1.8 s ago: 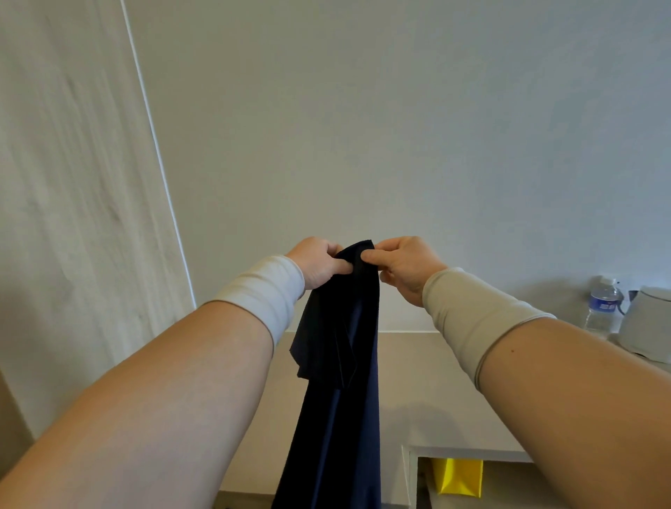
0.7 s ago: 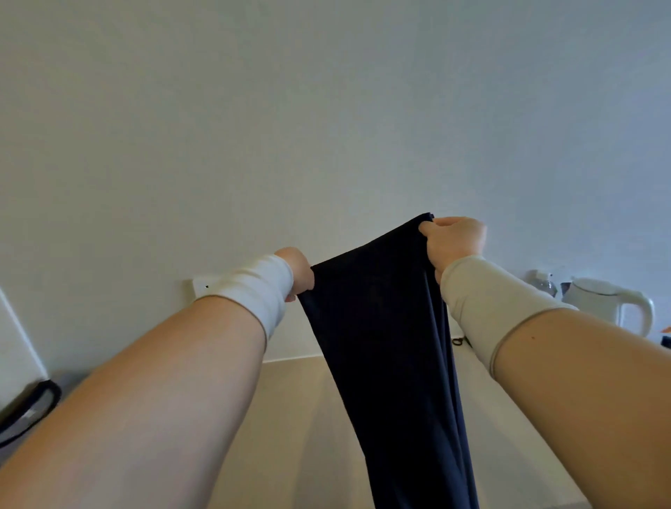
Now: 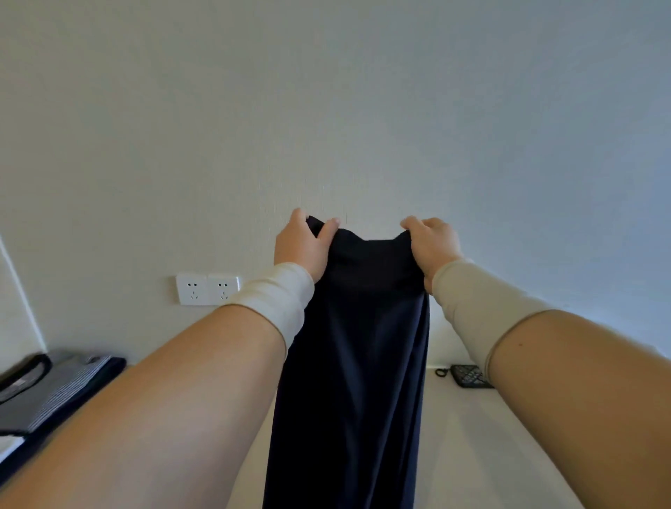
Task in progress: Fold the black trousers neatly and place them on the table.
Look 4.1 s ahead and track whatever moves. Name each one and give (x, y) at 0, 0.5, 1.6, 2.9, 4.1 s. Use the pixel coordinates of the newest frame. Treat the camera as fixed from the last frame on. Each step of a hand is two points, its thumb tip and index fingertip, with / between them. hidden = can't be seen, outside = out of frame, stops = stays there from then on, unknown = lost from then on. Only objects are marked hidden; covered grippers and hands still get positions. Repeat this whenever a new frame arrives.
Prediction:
black trousers: (351, 367) (370, 371) (381, 382) (289, 444) outside
left hand: (333, 217)/(313, 231) (373, 214)/(351, 225) (358, 234)/(364, 246) (172, 234)/(185, 238) (339, 341)/(316, 313)
right hand: (401, 219)/(402, 240) (375, 246)/(373, 248) (377, 240)/(377, 239) (399, 233)/(391, 219) (366, 268)/(372, 262)

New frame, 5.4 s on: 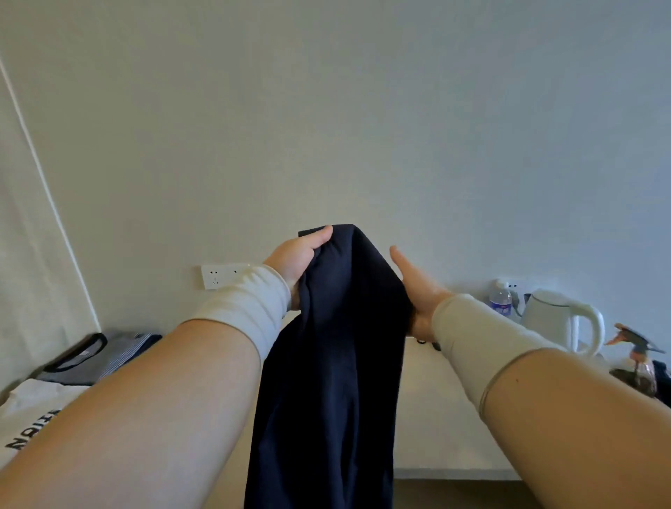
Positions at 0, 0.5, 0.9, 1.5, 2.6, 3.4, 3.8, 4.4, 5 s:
black trousers: (335, 373) (313, 367) (339, 365) (373, 387) (373, 405) (360, 401) (373, 397) (372, 401) (352, 400)
left hand: (334, 232)/(348, 252) (265, 207)/(299, 237) (250, 231)/(299, 258) (324, 290)/(322, 297) (319, 272)/(312, 279) (326, 294)/(320, 302) (314, 299)/(309, 303) (290, 272)/(289, 295) (267, 280)/(262, 298)
right hand: (384, 246)/(357, 294) (339, 292)/(332, 298) (379, 246)/(372, 262) (417, 249)/(414, 272) (399, 302)/(403, 307) (428, 281)/(431, 295) (417, 290)/(420, 301) (438, 285)/(429, 288) (400, 284)/(405, 295)

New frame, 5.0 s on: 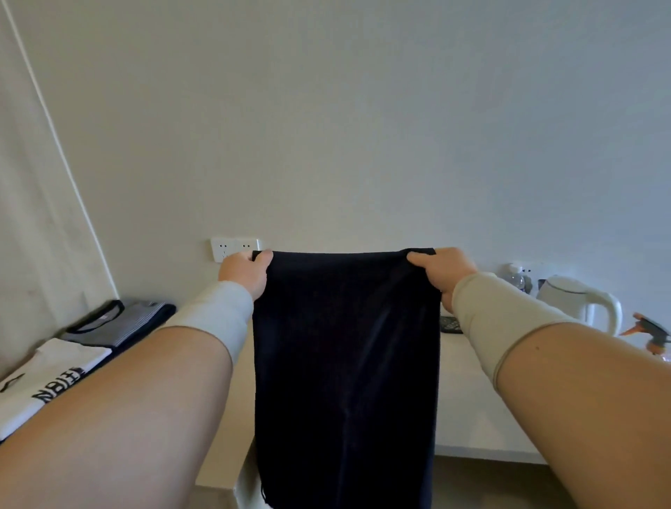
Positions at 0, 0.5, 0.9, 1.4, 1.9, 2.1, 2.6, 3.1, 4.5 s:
black trousers: (346, 373) (339, 374) (267, 351) (206, 366) (182, 329) (179, 321) (157, 321) (136, 312) (152, 397)
left hand: (267, 251)/(261, 269) (260, 231)/(255, 248) (129, 190)/(138, 197) (34, 189)/(38, 194) (69, 206)/(94, 197) (90, 218)/(115, 212) (63, 211)/(82, 201) (33, 188)/(48, 182) (99, 358)/(107, 351)
right hand: (401, 260)/(408, 272) (408, 237)/(416, 255) (348, 196)/(353, 214) (294, 196)/(298, 189) (270, 208)/(257, 201) (257, 212)/(239, 204) (230, 214)/(234, 205) (215, 186)/(218, 184) (205, 349)/(204, 350)

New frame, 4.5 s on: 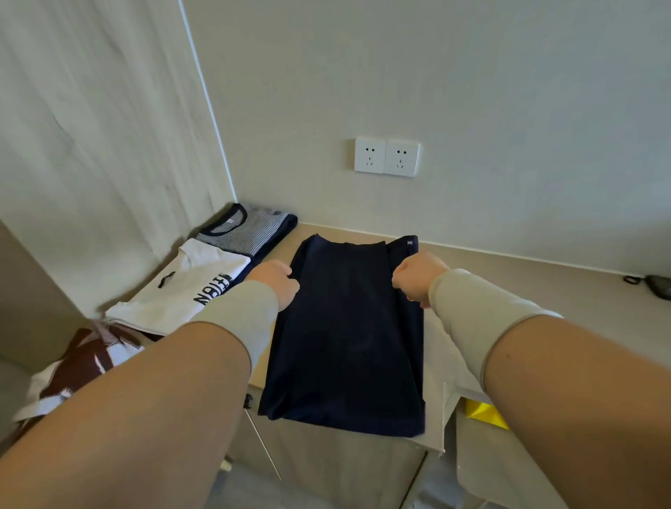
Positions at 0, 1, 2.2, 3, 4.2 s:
black trousers: (348, 336) (336, 304) (357, 302) (368, 296) (355, 294)
left hand: (285, 281)/(284, 272) (305, 254)/(300, 258) (357, 265)/(360, 265) (381, 244)/(381, 246) (318, 248)/(321, 238)
right hand: (414, 289)/(402, 288) (373, 278)/(391, 272) (384, 259)/(389, 255) (416, 253)/(417, 254) (392, 239)/(392, 232)

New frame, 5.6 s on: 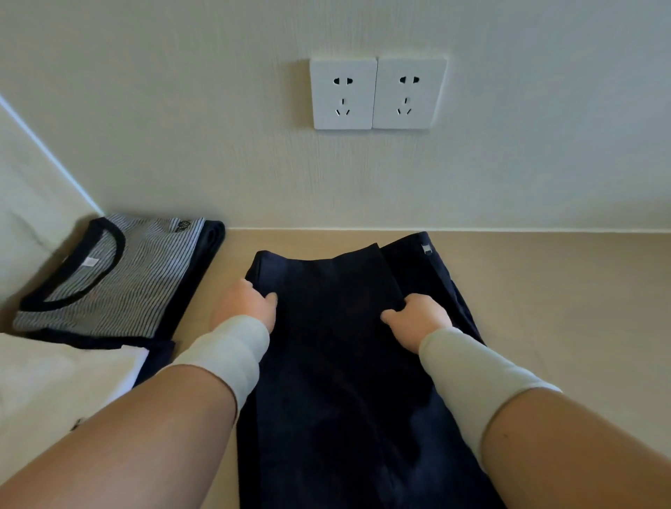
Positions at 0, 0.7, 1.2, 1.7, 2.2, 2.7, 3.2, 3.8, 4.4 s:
black trousers: (351, 378) (359, 378) (354, 377) (353, 379) (375, 441) (393, 497) outside outside outside
left hand: (268, 292)/(246, 285) (263, 283)/(255, 273) (234, 300)/(230, 297) (263, 289)/(264, 294) (275, 363)/(262, 370) outside outside outside outside
right hand: (389, 310)/(402, 317) (407, 307)/(417, 298) (415, 301)/(418, 297) (413, 295)/(420, 302) (450, 366)/(462, 400) outside outside outside outside

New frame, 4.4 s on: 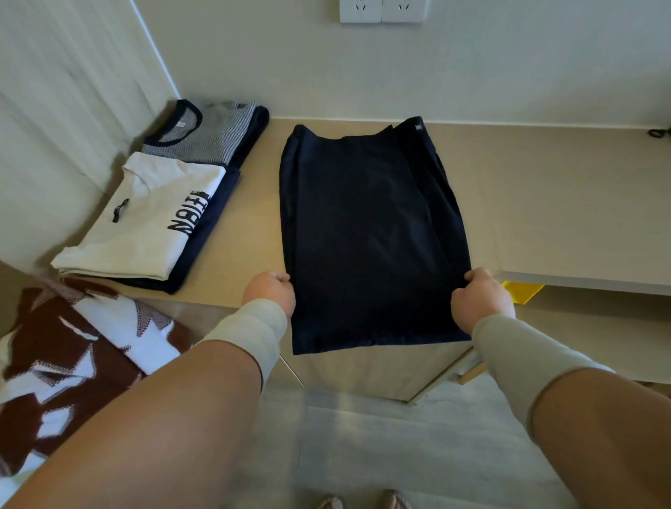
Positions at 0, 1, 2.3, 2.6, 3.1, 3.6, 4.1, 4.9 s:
black trousers: (372, 241) (370, 239) (371, 243) (374, 242) (378, 215) (377, 172) (352, 187) (356, 174)
left hand: (282, 282)/(289, 275) (289, 263)/(287, 273) (311, 326)/(302, 339) (301, 323)/(295, 329) (320, 291)/(302, 298) (304, 149)/(304, 150) (299, 147)/(301, 155) (381, 180)/(368, 160)
right hand: (467, 292)/(471, 274) (467, 265)/(464, 276) (464, 311)/(473, 323) (453, 311)/(465, 287) (467, 281)/(460, 282) (482, 133)/(472, 132) (399, 134)/(408, 125) (420, 154)/(425, 170)

